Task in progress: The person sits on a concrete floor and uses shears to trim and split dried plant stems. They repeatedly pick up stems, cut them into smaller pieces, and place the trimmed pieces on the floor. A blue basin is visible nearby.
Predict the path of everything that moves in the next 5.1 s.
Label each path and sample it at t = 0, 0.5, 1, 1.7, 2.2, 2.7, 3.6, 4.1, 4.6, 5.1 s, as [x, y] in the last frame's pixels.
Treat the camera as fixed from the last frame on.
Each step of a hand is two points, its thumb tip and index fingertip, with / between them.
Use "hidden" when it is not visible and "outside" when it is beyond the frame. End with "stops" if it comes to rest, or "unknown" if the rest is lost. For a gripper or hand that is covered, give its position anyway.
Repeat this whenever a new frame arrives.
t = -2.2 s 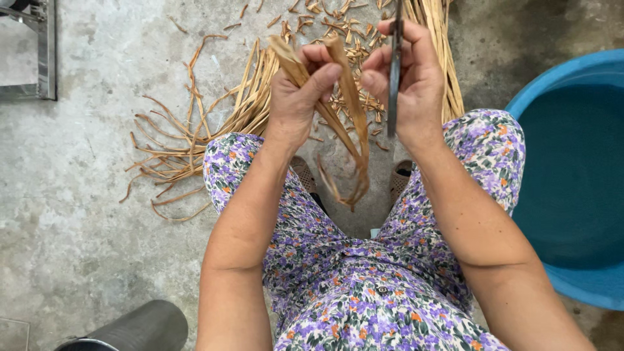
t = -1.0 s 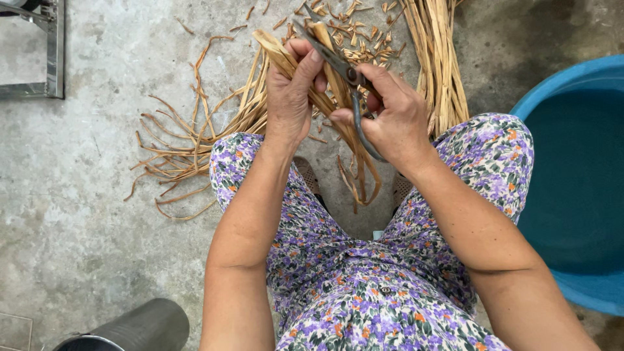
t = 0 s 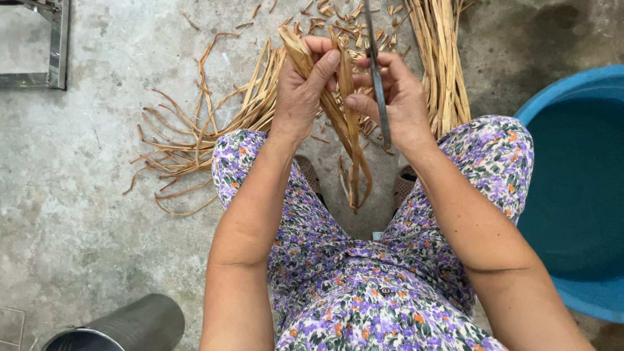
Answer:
metal shears: [374, 66] [356, 66] [474, 70] [357, 174] [471, 62] [401, 102] [359, 68] [338, 123] [453, 67] [460, 95]
small bunch of dried stems: [337, 107] [339, 100] [410, 50] [272, 81] [273, 89] [268, 83] [305, 68] [222, 92] [435, 63] [434, 90]
left hand: [334, 56]/[336, 52] [338, 49]/[348, 49] [343, 77]/[382, 114] outside outside [273, 46]/[292, 51] [304, 47]/[327, 63] [20, 10]/[72, 39] outside [274, 108]/[288, 103]
right hand: [347, 98]/[360, 65] [333, 95]/[352, 63] [422, 48]/[452, 33] [361, 184]/[353, 176] [436, 77]/[466, 29] [389, 119]/[395, 70] [330, 118]/[339, 69] [342, 149]/[343, 119] [427, 55]/[441, 46] [444, 88]/[467, 91]

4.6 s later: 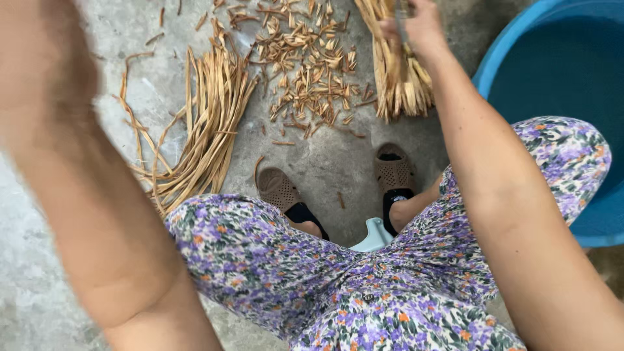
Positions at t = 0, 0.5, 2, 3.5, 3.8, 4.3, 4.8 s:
metal shears: [401, 24] [415, 49] [338, 28] outside outside outside [382, 7]
small bunch of dried stems: [380, 24] [387, 50] hidden hidden hidden hidden hidden
small bunch of dried stems: hidden hidden [204, 123] [296, 79] [276, 103] [289, 100] [288, 103]
left hand: outside [223, 126]/[236, 115] [216, 114]/[202, 101] [312, 87]/[292, 58] [284, 79]/[282, 65] [311, 84]/[310, 70] [310, 83]/[305, 70]
right hand: [369, 18]/[382, 2] [397, 45]/[422, 41] [336, 51]/[343, 32] [344, 23]/outside [334, 45]/outside [326, 63]/[336, 2] [325, 65]/[340, 4]

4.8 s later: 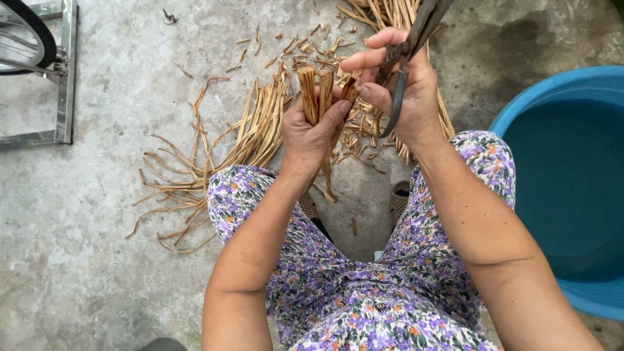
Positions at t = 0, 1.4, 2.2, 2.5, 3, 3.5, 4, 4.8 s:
metal shears: [406, 54] [349, 85] [333, 97] [346, 83] [359, 81] [350, 77] [351, 84] [357, 88]
small bunch of dried stems: [325, 117] [307, 120] [308, 123] [310, 121] [315, 120] [319, 120] [316, 125] [312, 125]
left hand: [345, 105]/[343, 95] [306, 89]/[303, 81] [306, 88]/[306, 85] [305, 87]/[304, 80] [310, 85]/[319, 69] [301, 89]/[319, 58] [304, 85]/[321, 62] [319, 95]/[313, 82]
right hand: [358, 89]/[376, 49] [327, 134]/[341, 70] [317, 131]/[331, 94] [319, 115]/[332, 87] [328, 105]/[340, 81] [320, 106]/[333, 85] [322, 115]/[332, 90] [327, 113]/[340, 87]

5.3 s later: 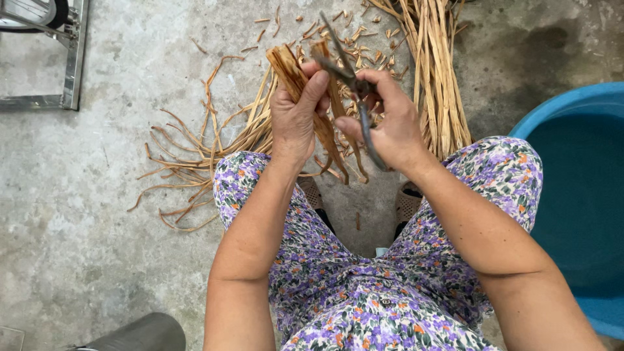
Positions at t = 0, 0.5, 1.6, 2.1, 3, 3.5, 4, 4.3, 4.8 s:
metal shears: [358, 88] [373, 74] [347, 89] [351, 92] [369, 78] [413, 53] [404, 55] [405, 52] [394, 62]
small bunch of dried stems: [322, 115] [332, 118] [326, 116] [322, 114] [340, 112] stops
left hand: [320, 77]/[320, 68] [339, 90]/[340, 75] [321, 78]/[316, 74] [322, 75]/[321, 71] [358, 91]/[353, 74] [364, 106]/[344, 82] [350, 96]/[351, 89] [348, 93]/[348, 86] [344, 91]/[343, 85]
right hand: [336, 122]/[356, 80] [345, 104]/[361, 70] [330, 125]/[351, 81] [331, 122]/[347, 87] [338, 98]/[360, 73] [365, 86]/[384, 55] [358, 84]/[380, 52] [363, 80]/[383, 51] [352, 85]/[373, 53]

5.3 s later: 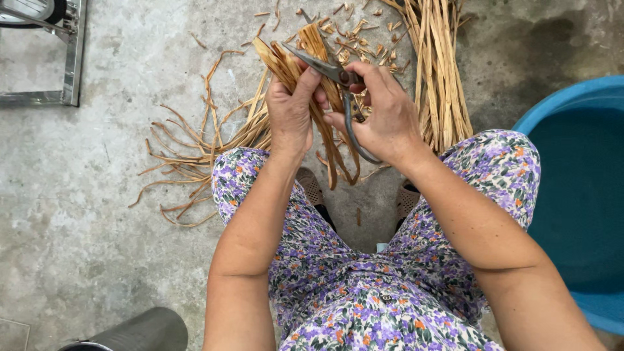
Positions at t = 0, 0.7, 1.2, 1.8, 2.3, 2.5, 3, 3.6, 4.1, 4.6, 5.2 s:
metal shears: [344, 78] [346, 81] [350, 78] [445, 64] [341, 176] [345, 181] [402, 66] [402, 63] [378, 76] [399, 50] [323, 146]
small bunch of dried stems: [320, 109] [319, 109] [318, 105] [413, 49] [298, 111] [294, 123] [281, 138] [274, 144] [261, 144] [257, 143] [244, 107]
left hand: [313, 69]/[312, 66] [317, 69]/[315, 69] [300, 59]/[309, 57] [331, 75]/[363, 108] [243, 13]/[256, 3] [240, 9]/outside [290, 65]/[310, 61] [300, 85]/[317, 85] [260, 80]/[291, 87] [230, 62]/[264, 70] [110, 26]/[143, 24]
right hand: [327, 121]/[348, 68] [328, 112]/[345, 72] [332, 108]/[340, 79] [388, 59]/[412, 38] [340, 184]/[327, 172] [366, 191]/[340, 176] [383, 106]/[391, 71] [385, 88]/[388, 74] [372, 96]/[363, 81] [371, 68]/[372, 63] [326, 176]/[327, 151]

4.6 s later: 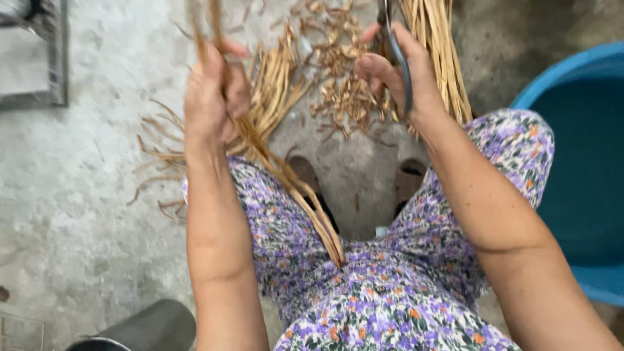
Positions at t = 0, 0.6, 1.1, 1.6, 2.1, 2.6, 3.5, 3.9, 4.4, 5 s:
metal shears: [388, 27] [317, 133] [427, 75] [461, 92] [490, 80] [438, 81] [369, 18] [362, 25] [373, 24] [378, 23]
small bunch of dried stems: [247, 135] [232, 97] [418, 65] [420, 79] hidden hidden hidden hidden hidden hidden
small bunch of dried stems: hidden hidden hidden hidden [270, 128] [279, 118] [331, 55] [332, 64] [331, 70] [323, 72]
left hand: [210, 50]/[246, 57] [82, 19]/[117, 15] unknown
right hand: [359, 49]/[360, 43] [321, 164]/[322, 138] [400, 78]/[410, 65] [440, 94]/[458, 94] [467, 88]/[492, 79] [422, 92]/[431, 88] [326, 47]/[334, 21] [336, 68]/[349, 42] [342, 64]/[357, 31] [342, 67]/[356, 39]

